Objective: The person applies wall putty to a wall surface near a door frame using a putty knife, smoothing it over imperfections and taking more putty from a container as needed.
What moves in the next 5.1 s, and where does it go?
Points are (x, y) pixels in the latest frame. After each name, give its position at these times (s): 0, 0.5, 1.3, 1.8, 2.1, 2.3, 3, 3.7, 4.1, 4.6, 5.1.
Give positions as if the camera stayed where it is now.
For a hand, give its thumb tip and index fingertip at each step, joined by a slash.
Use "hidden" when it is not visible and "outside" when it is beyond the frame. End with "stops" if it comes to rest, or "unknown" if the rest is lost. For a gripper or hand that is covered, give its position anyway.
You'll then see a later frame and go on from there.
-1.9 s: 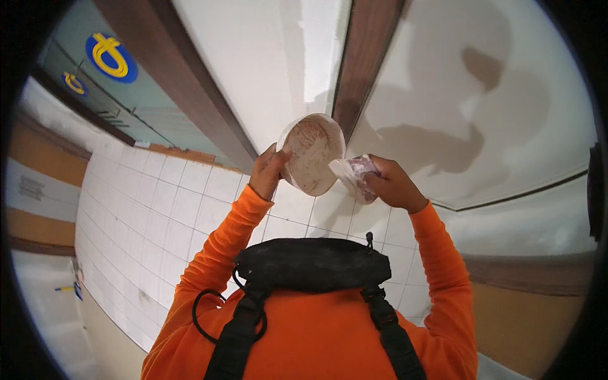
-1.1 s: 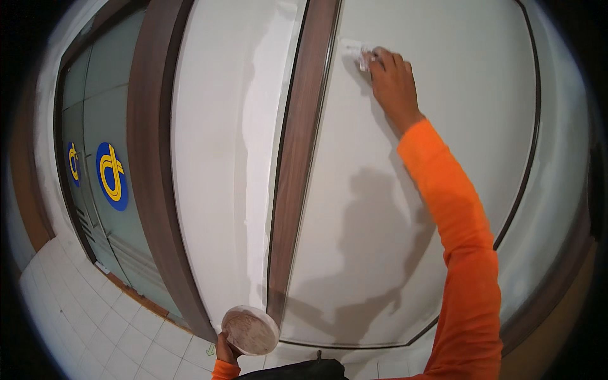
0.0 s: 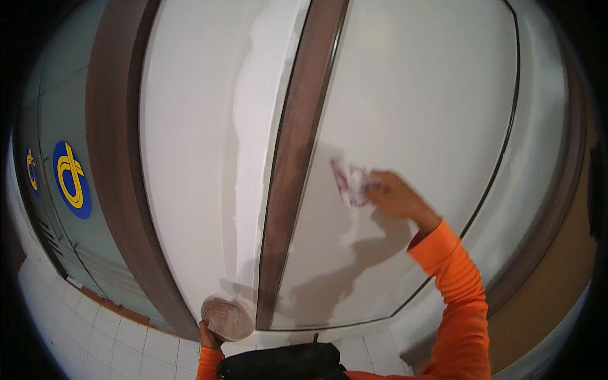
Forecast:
round putty container: (227, 318) (229, 318) (234, 309) (232, 326) (227, 318) (227, 317) (228, 289) (242, 279) (251, 282) (258, 272) (265, 250)
flat putty scraper: (352, 183) (391, 74) (392, 82) (373, 2) (341, 135) (376, 81) (310, 214) (247, 283) (265, 298) (272, 270) (281, 253)
left hand: (206, 322)/(215, 314) (207, 319)/(214, 310) (212, 314)/(219, 308) (213, 321)/(219, 315) (207, 325)/(214, 317) (208, 322)/(215, 314) (195, 298)/(205, 286) (209, 271)/(223, 267) (222, 268)/(232, 269) (233, 260)/(236, 260) (250, 240)/(240, 234)
right hand: (368, 193)/(360, 193) (396, 90)/(396, 80) (404, 87)/(400, 79) (387, 8)/outside (362, 142)/(348, 140) (383, 80)/(373, 65) (320, 203)/(309, 199) (268, 282)/(252, 283) (279, 293)/(264, 296) (287, 268)/(278, 267) (297, 253)/(285, 254)

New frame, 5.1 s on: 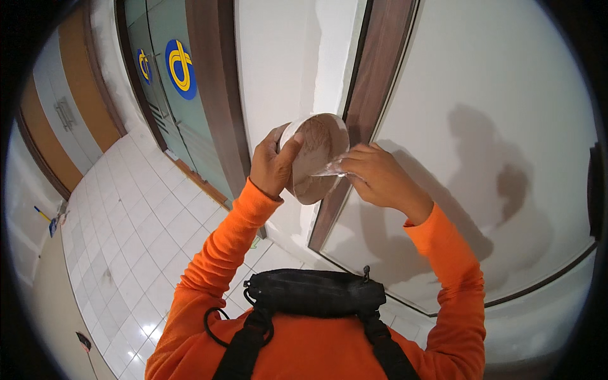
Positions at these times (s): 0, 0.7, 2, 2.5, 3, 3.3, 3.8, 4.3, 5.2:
round putty container: (314, 157) (330, 156) (249, 172) (257, 178) (269, 189) (269, 186) (251, 183) (233, 184) (253, 196)
flat putty scraper: (333, 168) (337, 198) hidden hidden hidden outside hidden hidden outside
left hand: (297, 136)/(299, 130) (326, 147)/(315, 136) (225, 161)/(237, 160) (232, 170)/(241, 168) (245, 183)/(252, 182) (249, 179)/(256, 179) (229, 176)/(236, 177) (209, 182)/(216, 183) (227, 190)/(238, 190)
right hand: (352, 178)/(337, 171) (348, 191)/(341, 189) unknown

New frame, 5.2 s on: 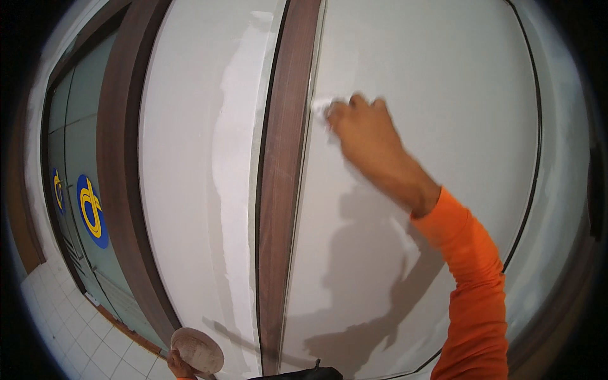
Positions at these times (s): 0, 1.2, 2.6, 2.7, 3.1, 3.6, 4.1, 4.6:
round putty container: (197, 350) (172, 359) (185, 362) (185, 363) (172, 371) (164, 369) (184, 379) outside
flat putty scraper: (327, 109) outside (351, 169) (354, 154) (301, 111) (341, 46) (330, 200) (345, 100)
left hand: (171, 348)/(180, 346) (164, 352)/(169, 350) (158, 359)/(166, 355) (157, 359)/(165, 355) (145, 364)/(152, 362) (142, 365)/(145, 361) (158, 377)/(163, 373) outside
right hand: (340, 128)/(337, 123) outside/(350, 2) (346, 191)/(348, 174) (348, 174)/(352, 154) (285, 133)/(301, 120) (351, 60)/(349, 48) (330, 226)/(323, 214) (344, 124)/(337, 110)

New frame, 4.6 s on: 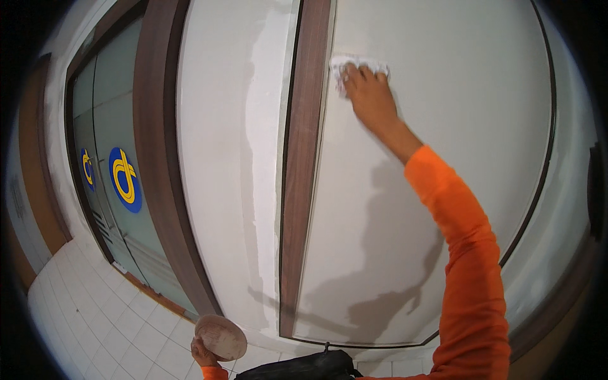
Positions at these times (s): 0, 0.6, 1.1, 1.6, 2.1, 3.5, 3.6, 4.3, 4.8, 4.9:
round putty container: (220, 337) (209, 342) (202, 343) (221, 337) (212, 349) (187, 336) (187, 336) (193, 336) (189, 329) (193, 332)
flat putty scraper: (356, 70) outside (350, 4) (337, 203) (341, 199) (343, 149) (335, 183) (341, 155) (353, 52) (351, 65)
left hand: (194, 338)/(201, 334) (185, 341)/(190, 337) (184, 346)/(183, 343) (196, 338)/(203, 334) (187, 349)/(194, 346) (162, 333)/(168, 330) (162, 332)/(168, 329) (167, 333)/(175, 329) (163, 330)/(171, 325) (166, 333)/(175, 328)
right hand: (355, 91)/(350, 78) outside (369, 14)/(358, 3) (338, 223)/(334, 212) (355, 203)/(348, 190) (343, 172)/(334, 159) (335, 210)/(329, 198) (343, 183)/(332, 172) (362, 76)/(347, 61) (358, 88)/(344, 74)

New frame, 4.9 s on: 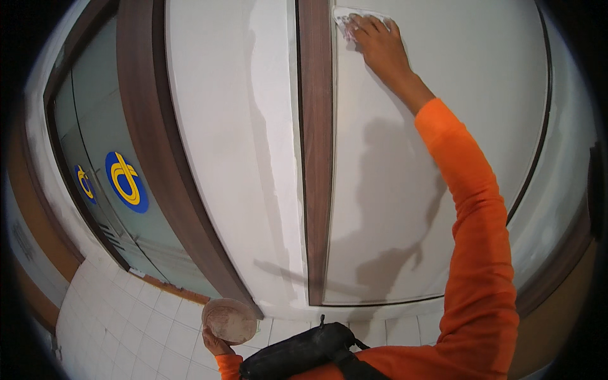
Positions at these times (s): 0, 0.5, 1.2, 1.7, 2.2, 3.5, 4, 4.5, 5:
round putty container: (229, 321) (220, 320) (237, 311) (258, 282) (258, 281) (237, 318) (241, 314) (231, 325) (239, 317)
flat putty scraper: (357, 21) (366, 12) (355, 200) (308, 264) (280, 293) (328, 158) (362, 148) (358, 155) (326, 125)
left hand: (202, 329)/(210, 321) (195, 327)/(201, 321) (209, 315)/(216, 307) (229, 282)/(237, 275) (242, 274)/(243, 266) (208, 318)/(217, 313) (212, 313)/(221, 308) (203, 324)/(210, 319) (211, 317)/(220, 312)
right hand: (367, 43)/(351, 31) (373, 25)/(364, 12) (357, 221)/(348, 213) (318, 263)/(311, 258) (291, 294)/(281, 293) (311, 175)/(328, 157) (345, 166)/(365, 147) (357, 154)/(353, 144) (314, 145)/(329, 120)

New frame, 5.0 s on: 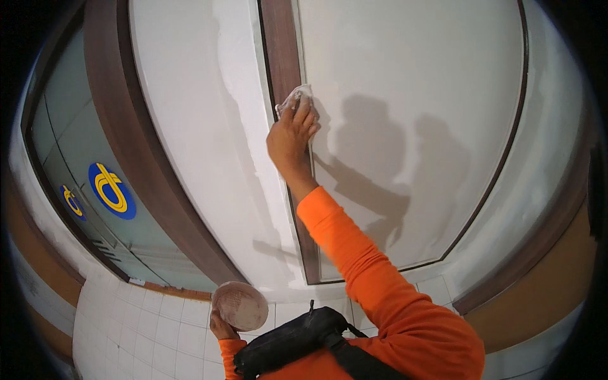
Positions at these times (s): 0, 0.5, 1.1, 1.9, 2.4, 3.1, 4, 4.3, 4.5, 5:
round putty container: (239, 306) (233, 310) (235, 316) (237, 314) (224, 325) (227, 323) (228, 320) (224, 327) (223, 329) (229, 321)
flat putty scraper: (295, 101) (329, 48) (331, 146) (300, 85) (334, 55) (329, 97) (321, 64) (317, 49) (317, 41) (332, 138)
left hand: (212, 310)/(219, 304) (207, 316)/(214, 310) (211, 319)/(217, 314) (210, 320)/(217, 314) (199, 331)/(204, 325) (203, 328)/(208, 322) (203, 326)/(207, 320) (200, 335)/(206, 328) (199, 335)/(204, 329) (203, 326)/(209, 321)
right hand: (286, 122)/(297, 96) (335, 64)/(325, 50) (332, 167)/(323, 157) (290, 107)/(300, 85) (340, 68)/(336, 55) (335, 119)/(325, 110) (331, 72)/(327, 59) (335, 59)/(326, 45) (336, 49)/(324, 42) (336, 159)/(330, 157)

